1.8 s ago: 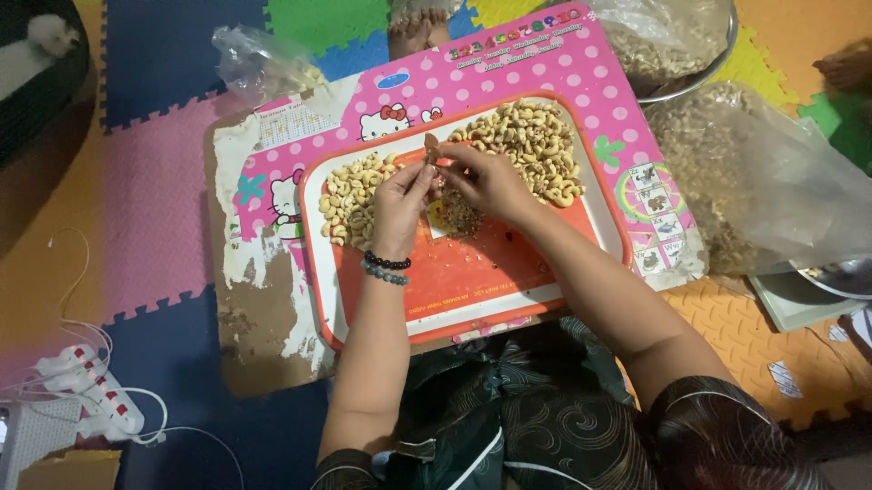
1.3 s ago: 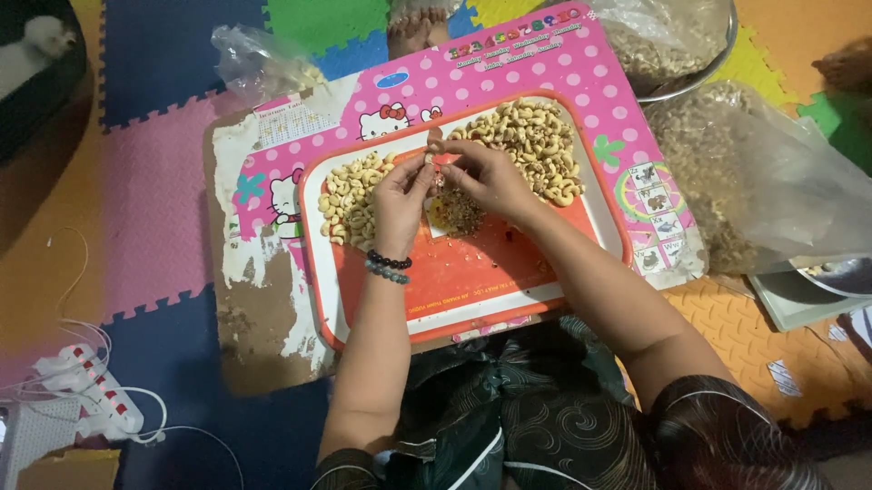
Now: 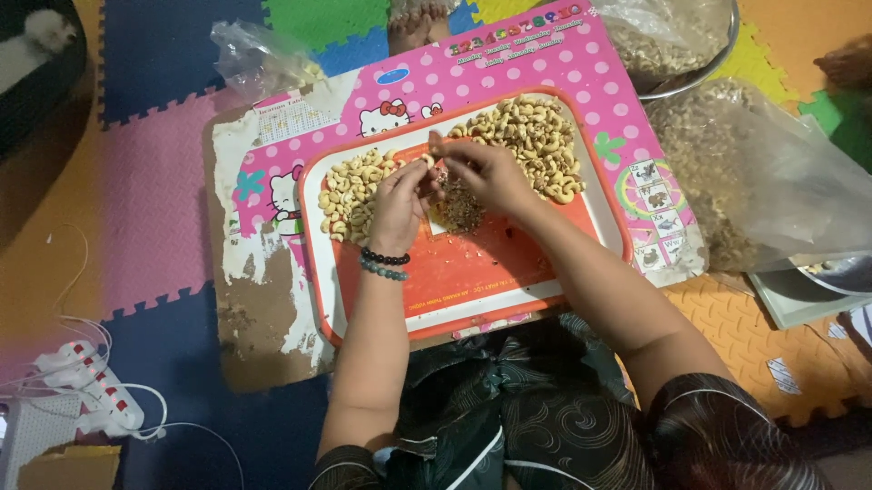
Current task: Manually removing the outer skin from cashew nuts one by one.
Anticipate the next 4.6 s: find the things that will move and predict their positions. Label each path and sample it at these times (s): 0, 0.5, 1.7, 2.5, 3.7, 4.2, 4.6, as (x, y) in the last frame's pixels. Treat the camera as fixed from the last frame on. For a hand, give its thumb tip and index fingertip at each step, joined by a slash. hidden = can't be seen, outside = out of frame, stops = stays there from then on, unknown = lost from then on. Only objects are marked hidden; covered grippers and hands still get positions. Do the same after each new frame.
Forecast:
small dark-handled peeling knife: (446, 158) (517, 117) (472, 131) (447, 160) stops
left hand: (424, 162)/(433, 160) (376, 159)/(351, 147) (425, 167)/(427, 150) (433, 167)/(425, 161) (435, 172)/(441, 163) (435, 169)/(435, 156) (438, 173)/(432, 162)
right hand: (450, 165)/(438, 153) (512, 132)/(512, 86) (466, 138)/(455, 115) (447, 167)/(434, 160) (456, 171)/(446, 157) (454, 164)/(442, 152) (450, 171)/(440, 161)

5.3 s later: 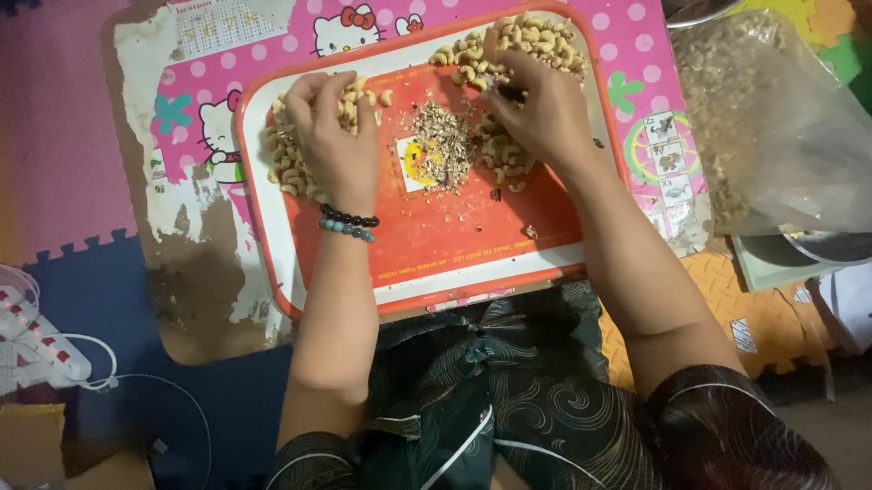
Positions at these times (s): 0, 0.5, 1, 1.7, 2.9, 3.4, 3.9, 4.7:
small dark-handled peeling knife: (510, 91) (486, 102) (486, 89) (459, 107) (453, 110) (451, 110) (451, 109) (458, 104)
cashew nut: hidden hidden (449, 116) (437, 109) stops
left hand: (363, 99)/(355, 78) (451, 141)/(448, 105) (446, 131)/(448, 120) (435, 116)/(430, 107) (432, 124)/(427, 114) (430, 123)/(426, 115) stops
right hand: (486, 103)/(495, 54) (462, 128)/(456, 60) (461, 111)/(463, 61) (452, 117)/(442, 96) (450, 120)/(439, 103) (448, 120)/(443, 106) (450, 119)/(443, 108) (449, 107)/(442, 98)

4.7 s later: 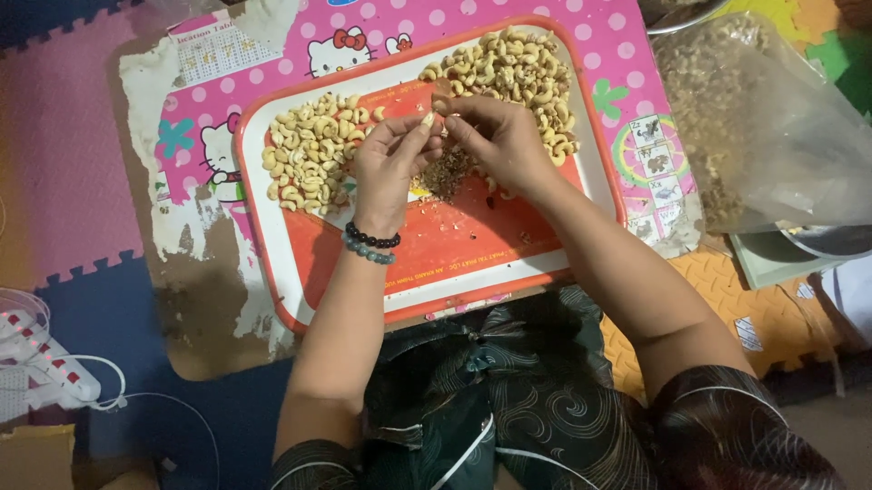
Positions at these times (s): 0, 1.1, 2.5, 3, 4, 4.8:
small dark-handled peeling knife: (454, 114) (449, 119) (459, 119) (466, 107) (472, 118) (480, 122)
left hand: (424, 128)/(424, 123) (426, 125)/(424, 117) (414, 119)/(420, 107) (418, 128)/(424, 109) (436, 144)/(437, 123) (432, 125)/(434, 126)
right hand: (445, 118)/(438, 109) (444, 127)/(438, 110) (450, 122)/(441, 111) (454, 117)/(444, 99) (476, 127)/(459, 86) (446, 143)/(447, 80)

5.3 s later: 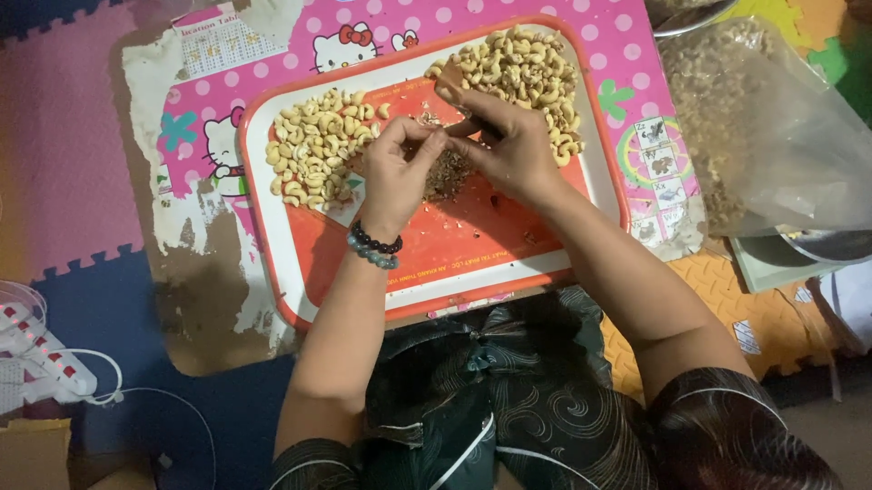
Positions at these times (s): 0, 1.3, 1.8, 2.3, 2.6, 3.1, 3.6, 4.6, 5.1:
small cashew piece: (441, 132) (439, 128) (435, 122) (436, 124) (417, 121) hidden hidden hidden hidden
left hand: (443, 138)/(437, 141) (424, 128)/(438, 119) (425, 129)/(436, 125) (427, 132)/(433, 128) (415, 120)/(419, 121) (432, 151)/(435, 137) (434, 159)/(438, 154) (430, 144)/(436, 138) (316, 110)/(310, 100)
right hand: (448, 142)/(445, 88) (454, 123)/(469, 48) (452, 130)/(465, 50) (456, 133)/(462, 52) (463, 168)/(440, 102) (471, 150)/(449, 90) (473, 143)/(455, 84) (447, 138)/(450, 77) (455, 128)/(460, 67)

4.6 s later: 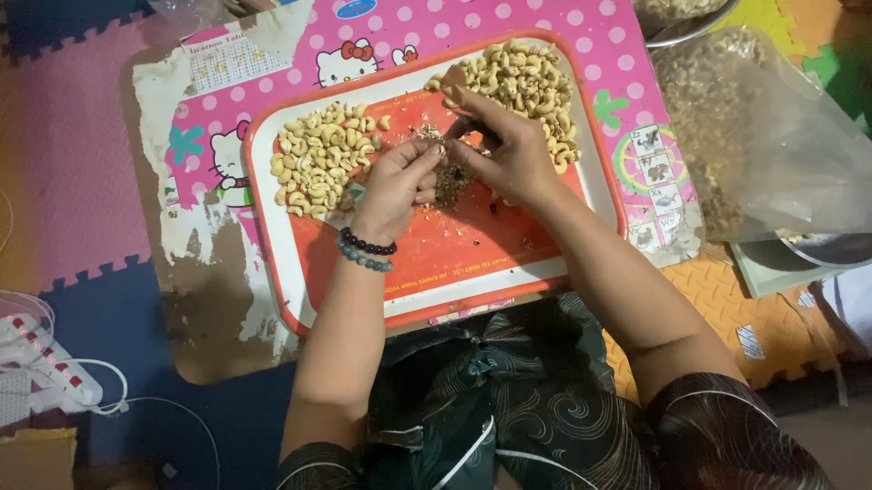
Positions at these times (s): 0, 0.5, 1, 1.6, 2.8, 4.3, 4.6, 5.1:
small dark-handled peeling knife: (477, 124) (483, 120) (475, 119) (451, 126) (447, 133) (446, 135) (448, 135) (449, 128)
cashew nut: hidden hidden (435, 144) (431, 130) (432, 131) (426, 134) (417, 123) (421, 124)
left hand: (433, 154)/(439, 148) (325, 122)/(320, 113) (430, 155)/(426, 127) (419, 133)/(418, 122) (429, 136)/(403, 108) (426, 147)/(371, 91) (414, 131)/(402, 108) (421, 135)/(414, 114)
right hand: (450, 148)/(452, 90) (457, 138)/(462, 81) (463, 129)/(453, 99) (443, 141)/(436, 115) (448, 142)/(438, 128) (449, 146)/(438, 130) (439, 146)/(433, 126) (438, 143)/(433, 113)

